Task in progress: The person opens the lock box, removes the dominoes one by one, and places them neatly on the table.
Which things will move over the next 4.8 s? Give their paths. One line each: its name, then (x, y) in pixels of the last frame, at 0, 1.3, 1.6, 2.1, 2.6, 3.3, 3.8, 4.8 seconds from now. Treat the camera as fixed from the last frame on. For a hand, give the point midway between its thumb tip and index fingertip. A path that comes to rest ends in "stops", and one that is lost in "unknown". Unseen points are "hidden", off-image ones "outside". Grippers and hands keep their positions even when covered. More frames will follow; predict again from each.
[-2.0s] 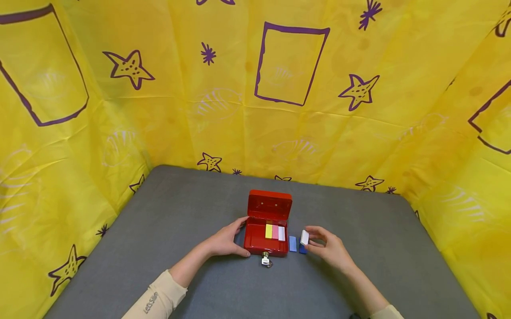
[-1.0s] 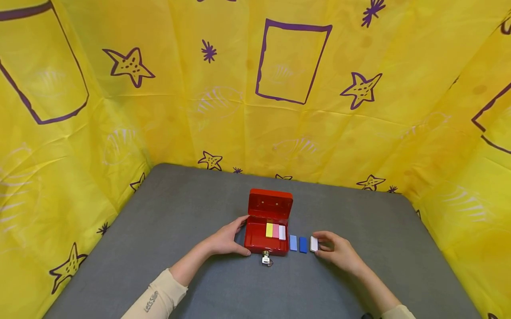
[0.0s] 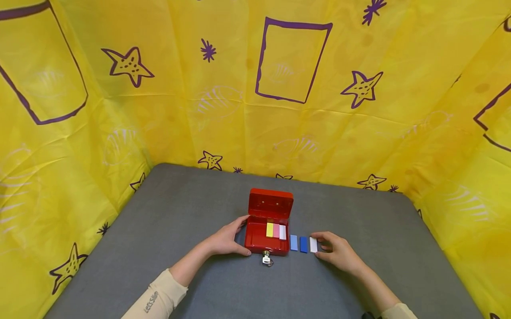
right hand: (311, 247) (313, 243) (313, 238) (306, 233) (296, 226) (284, 225) (277, 227) (267, 230)

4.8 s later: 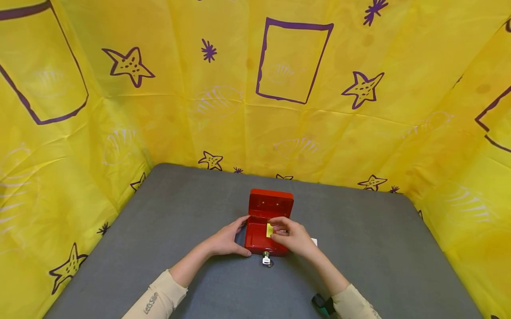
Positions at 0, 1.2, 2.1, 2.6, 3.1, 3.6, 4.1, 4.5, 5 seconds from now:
yellow domino: (270, 230) (268, 233) (257, 236) (254, 237) stops
right hand: (268, 231) (261, 237) (251, 240) stops

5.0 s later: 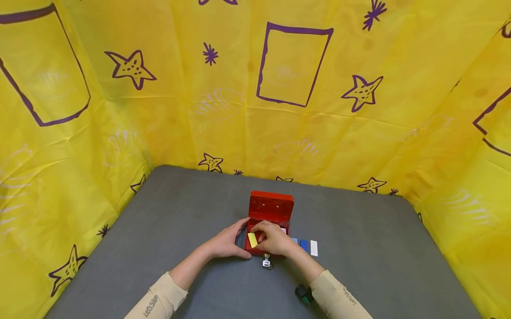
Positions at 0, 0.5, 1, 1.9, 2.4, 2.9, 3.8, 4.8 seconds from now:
yellow domino: (252, 240) (255, 239) (259, 237) (267, 233) (275, 233) (287, 234) (312, 239) (324, 246)
right hand: (250, 242) (252, 241) (257, 240) (265, 236) (273, 236) (284, 237) (310, 242) (322, 249)

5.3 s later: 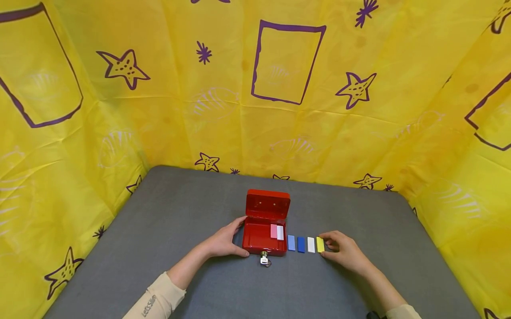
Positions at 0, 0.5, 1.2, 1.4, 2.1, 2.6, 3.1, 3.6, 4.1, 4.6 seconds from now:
right hand: (318, 248) (319, 249) (318, 248) (319, 246) (319, 242) (319, 239) (314, 234) (303, 229) (292, 226) (281, 227)

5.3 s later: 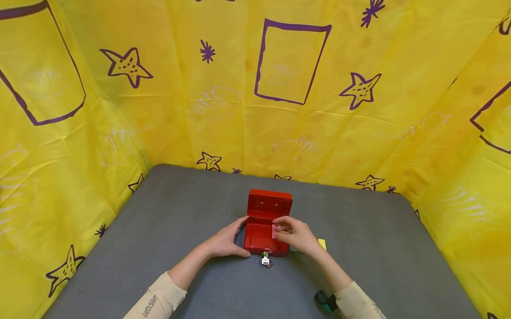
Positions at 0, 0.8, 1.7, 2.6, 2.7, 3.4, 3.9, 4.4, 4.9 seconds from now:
pink domino: (275, 231) (274, 231) (268, 235) (263, 233) (262, 233) (258, 235) (254, 237) stops
right hand: (271, 231) (265, 234) (258, 240) (256, 235) (257, 235) (253, 237) (248, 238) stops

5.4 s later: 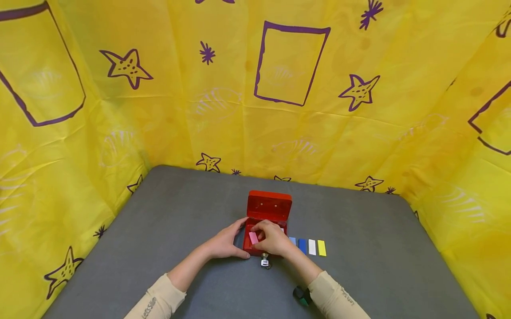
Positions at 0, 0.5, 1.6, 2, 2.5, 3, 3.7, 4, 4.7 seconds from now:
pink domino: (253, 237) (256, 236) (263, 234) (266, 234) (273, 233) (281, 234) (293, 236) (300, 237) (308, 239)
right hand: (249, 241) (251, 240) (258, 237) (262, 236) (268, 235) (277, 235) (290, 238) (297, 239) (306, 242)

